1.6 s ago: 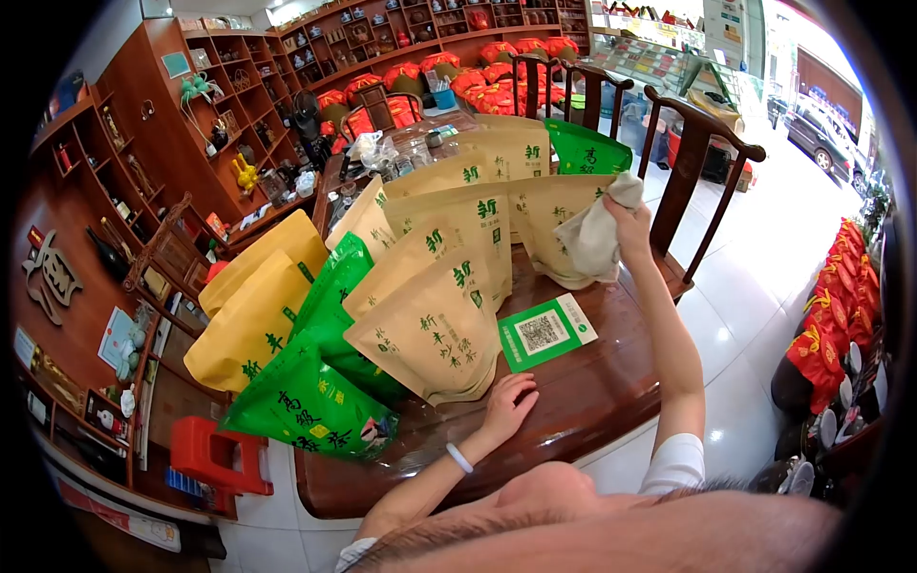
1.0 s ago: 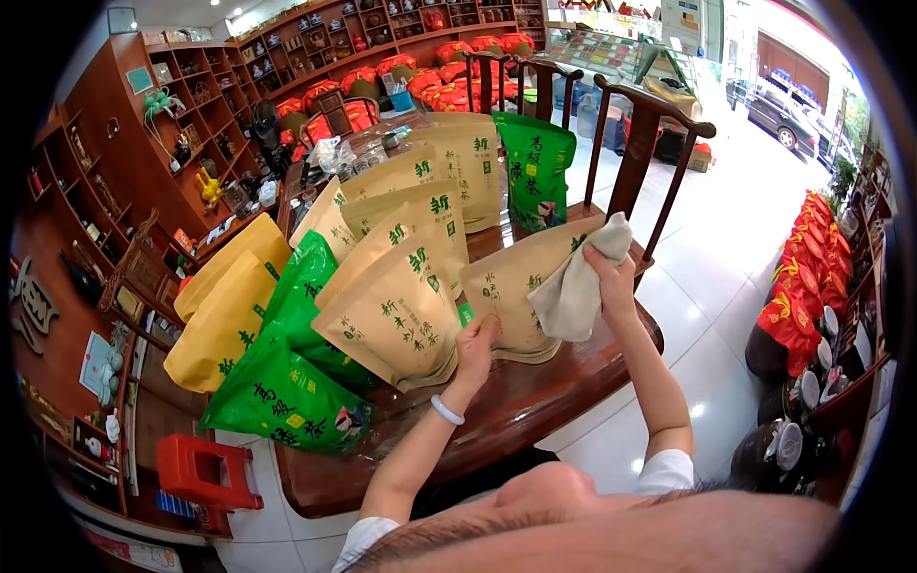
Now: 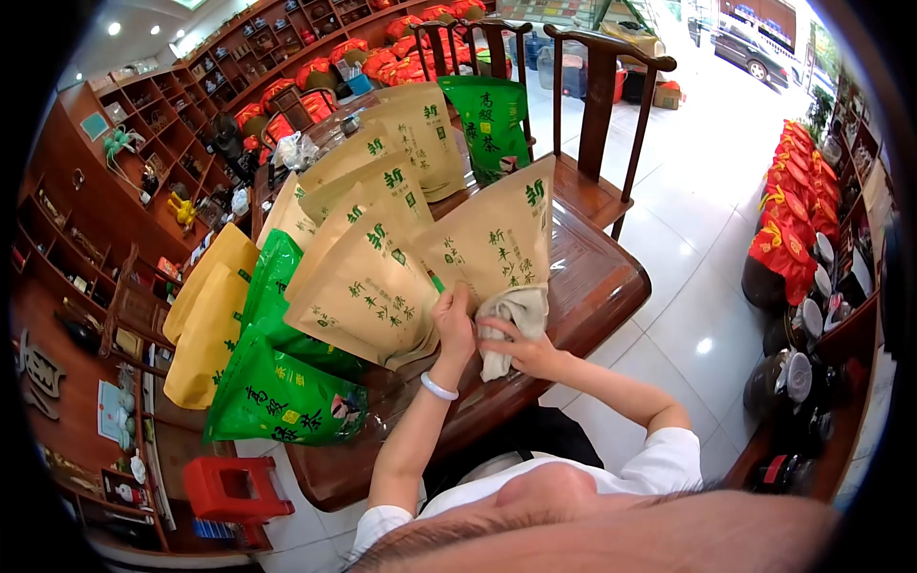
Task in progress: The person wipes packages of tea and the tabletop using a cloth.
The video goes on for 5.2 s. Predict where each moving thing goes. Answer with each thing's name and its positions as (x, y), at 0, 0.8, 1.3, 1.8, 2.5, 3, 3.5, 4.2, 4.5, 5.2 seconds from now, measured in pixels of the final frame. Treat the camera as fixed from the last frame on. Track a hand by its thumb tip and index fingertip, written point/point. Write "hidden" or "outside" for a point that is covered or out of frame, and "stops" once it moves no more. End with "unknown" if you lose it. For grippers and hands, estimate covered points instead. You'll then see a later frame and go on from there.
white cloth: (512, 322) (524, 289) (557, 287) (565, 285) (554, 272) (498, 227) (473, 215) (287, 193) (287, 213) (298, 30)
brown paper tea pouch: (494, 248) (491, 235) (509, 247) (512, 239) (512, 202) (460, 174) (442, 161) hidden hidden (411, 148)
brown paper tea pouch: (287, 215) (287, 215) (287, 215) (287, 215) (287, 215) (287, 215) (287, 215) (287, 215) (283, 240) (247, 124)
left hand: (459, 286)/(468, 287) (469, 287)/(477, 293) (474, 291)/(482, 290) (467, 280)/(470, 266) (493, 273)/(457, 255) (502, 298)/(482, 275) (508, 302)/(492, 280) (509, 303)/(499, 289) (511, 303)/(502, 289) (504, 297)/(497, 288)
right hand: (509, 346)/(482, 340) (513, 290)/(536, 245) (547, 277)/(566, 249) (555, 261)/(559, 243) (550, 246)/(557, 233) (492, 203)/(495, 197) (462, 197)/(464, 190) (279, 195)/(249, 197) (280, 215)/(270, 210) (239, 30)/(239, 8)

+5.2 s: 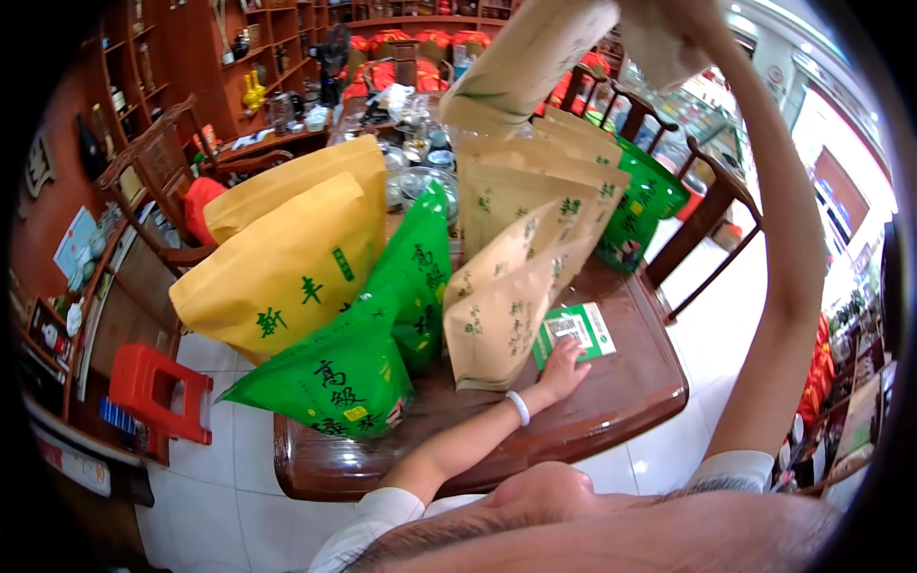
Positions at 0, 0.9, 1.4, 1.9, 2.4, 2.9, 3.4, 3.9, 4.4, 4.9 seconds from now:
white cloth: (662, 46) (661, 297) (595, 354) (662, 286) (619, 348) (649, 339) (686, 322) (627, 382) (578, 366) (667, 324)
brown paper tea pouch: (527, 62) (608, 313) (607, 290) (597, 289) (595, 277) (604, 297) (605, 300) (606, 298) (604, 289) (604, 297)
left hand: (586, 367)/(583, 355) (579, 331)/(583, 321) (570, 322)/(575, 319) (569, 321)/(574, 324) (567, 329)/(571, 329) (566, 325)/(571, 334) (565, 331)/(571, 326) (564, 331)/(571, 325) (554, 333)/(564, 326) (565, 326)/(572, 322)
right hand: outside (655, 284)/(665, 264) (587, 374)/(590, 358) (636, 305)/(660, 284) (603, 351)/(631, 332) (642, 331)/(666, 317) (666, 330)/(688, 317) (626, 379)/(645, 363) (575, 392)/(577, 374) (653, 333)/(681, 316)

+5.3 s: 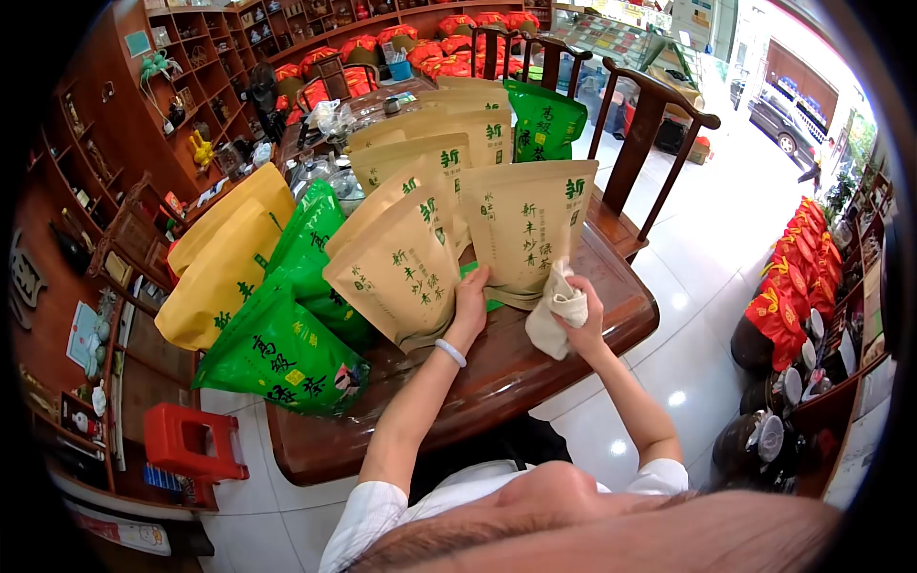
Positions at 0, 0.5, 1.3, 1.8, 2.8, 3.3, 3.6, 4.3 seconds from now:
white cloth: (556, 312) (549, 318) (554, 296) (558, 289) (512, 254) (510, 257) (511, 260) (564, 141)
brown paper tea pouch: (526, 229) (524, 230) (512, 234) (515, 217) (479, 180) (475, 175) (489, 172) (481, 156)
brown paper tea pouch: (401, 268) (401, 268) (395, 271) (406, 271) (418, 254) (422, 254) (427, 239) (425, 236)
left hand: (484, 266)/(495, 261) (486, 269)/(496, 264) (431, 343)/(408, 339) (428, 342)/(409, 338) (438, 324)/(418, 321) (449, 326)/(439, 328) (469, 312)/(468, 331) (485, 315)/(476, 326)
right hand: (552, 310)/(565, 284) (547, 311)/(565, 278) (550, 279)/(549, 264) (557, 267)/(560, 254) (512, 235)/(513, 224) (511, 237)/(519, 222) (512, 240)/(524, 215) (569, 120)/(574, 118)

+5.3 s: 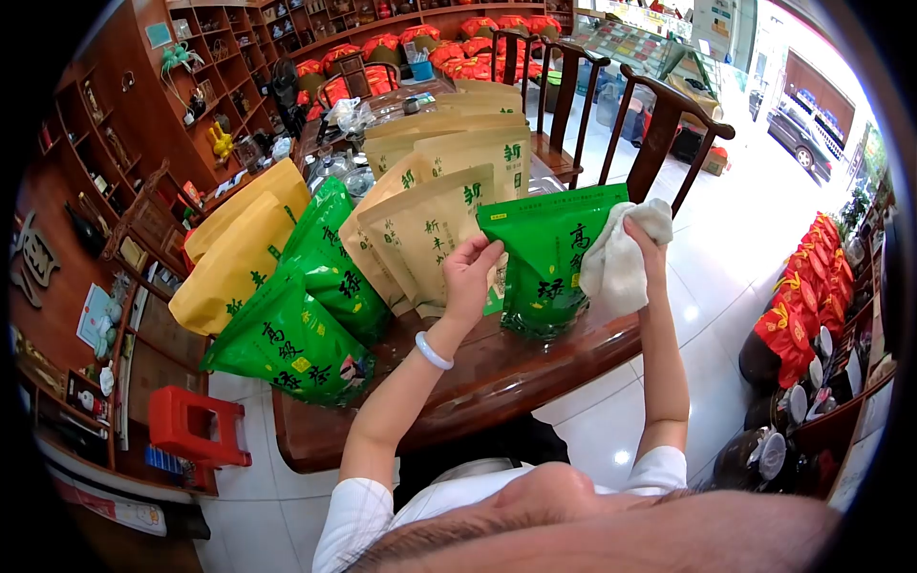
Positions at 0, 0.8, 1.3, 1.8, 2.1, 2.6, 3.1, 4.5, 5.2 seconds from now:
white cloth: (622, 258) (614, 267) (542, 341) (582, 278) (577, 315) (603, 295) (579, 310) (560, 234) (585, 219)
green foil tea pouch: (552, 261) (555, 256) (544, 249) (541, 246) (547, 248) (540, 247) (525, 257) (379, 290) (379, 290)
left hand: (497, 248)/(497, 236) (508, 235)/(503, 218) (505, 243)/(513, 236) (509, 248)/(512, 239) (536, 289)/(521, 260) (523, 321)/(519, 294) (508, 330)/(498, 303) (399, 365)/(381, 351) (401, 365)/(380, 351)
right hand: (626, 222)/(626, 215) (616, 248)/(632, 233) (538, 345)/(536, 326) (581, 272)/(594, 256) (578, 310)/(590, 291) (583, 272)/(577, 250) (573, 275)/(573, 268) (556, 210)/(561, 188) (516, 139)/(518, 138)

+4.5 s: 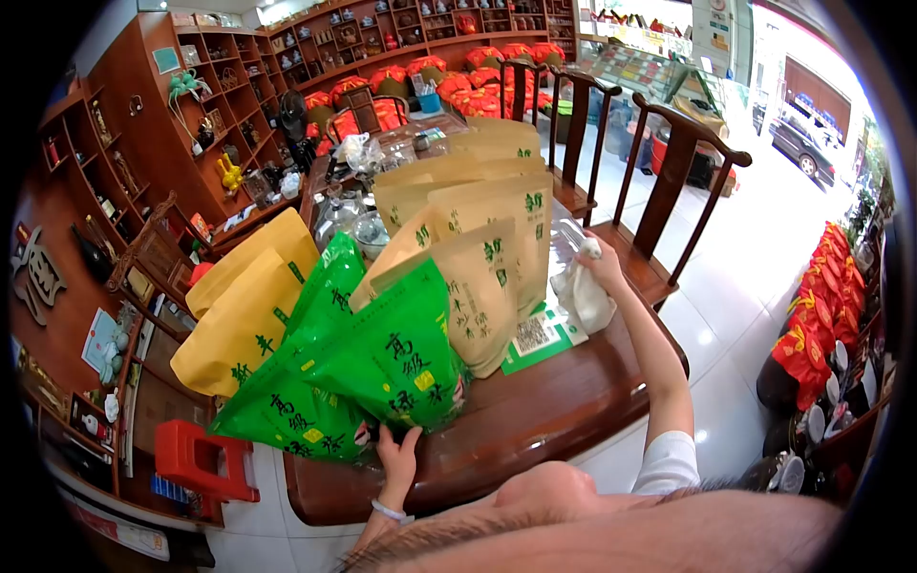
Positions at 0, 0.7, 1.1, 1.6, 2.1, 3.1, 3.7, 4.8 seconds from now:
white cloth: (582, 284) (608, 268) (625, 258) (659, 353) (618, 387) (668, 344) (616, 415) (554, 406)
brown paper tea pouch: (494, 145) (497, 152) (594, 216) (620, 328) (592, 328) (580, 322) (605, 337) (551, 317)
left hand: (416, 428)/(397, 414) (418, 429)/(395, 414) (418, 430)/(397, 413) (523, 410)/(501, 374) (536, 372)/(541, 375) (527, 350)/(533, 360) (556, 358)/(539, 326) (504, 358)/(516, 363)
right hand: (577, 258)/(582, 235) (533, 181)/(535, 181) (634, 219)/(634, 220) (666, 306)/(668, 301) (626, 363)/(643, 347) (685, 335)/(700, 315) (609, 408)/(623, 391) (560, 403)/(559, 391)

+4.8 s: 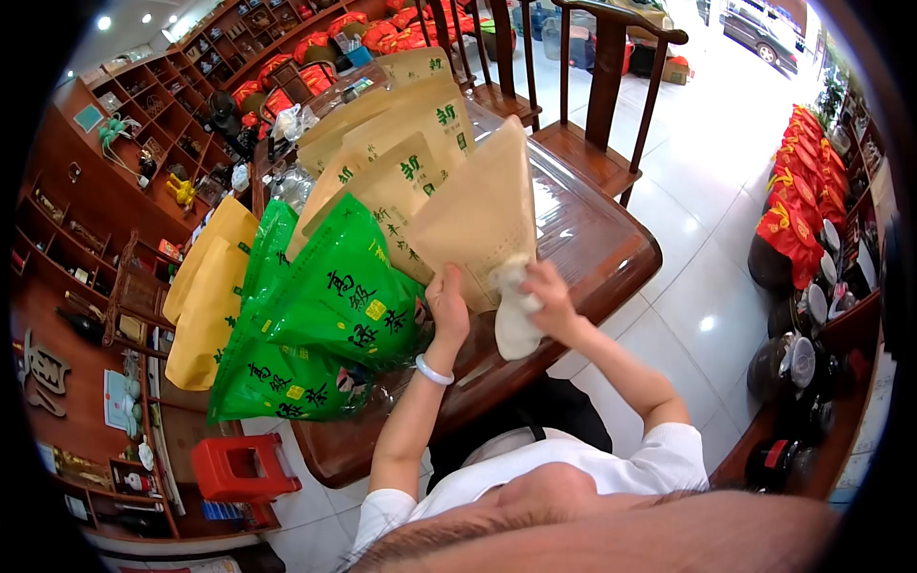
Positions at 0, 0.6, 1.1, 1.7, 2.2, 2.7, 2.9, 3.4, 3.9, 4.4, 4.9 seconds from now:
white cloth: (516, 308) (539, 296) (551, 329) (595, 271) (581, 282) (519, 342) (564, 295) (599, 249) (605, 236) stops
brown paper tea pouch: (480, 218) (482, 218) (538, 205) (529, 195) (512, 202) (450, 215) (451, 216) (451, 216) (454, 218) hidden hidden
left hand: (450, 271)/(466, 273) (460, 266)/(469, 252) (529, 303)/(532, 255) (482, 257)/(458, 240) (496, 245)/(468, 222) (458, 260)/(451, 248) (442, 260)/(436, 244) (435, 261)/(429, 246) (427, 262)/(419, 244) unknown
right hand: (522, 304)/(516, 291) (537, 258)/(540, 242) (541, 287)/(555, 251) (577, 228)/(569, 212) (558, 253)/(555, 241) (496, 316)/(497, 298) (564, 253)/(571, 238) (590, 221)/(586, 207) (594, 206)/(603, 189) stops

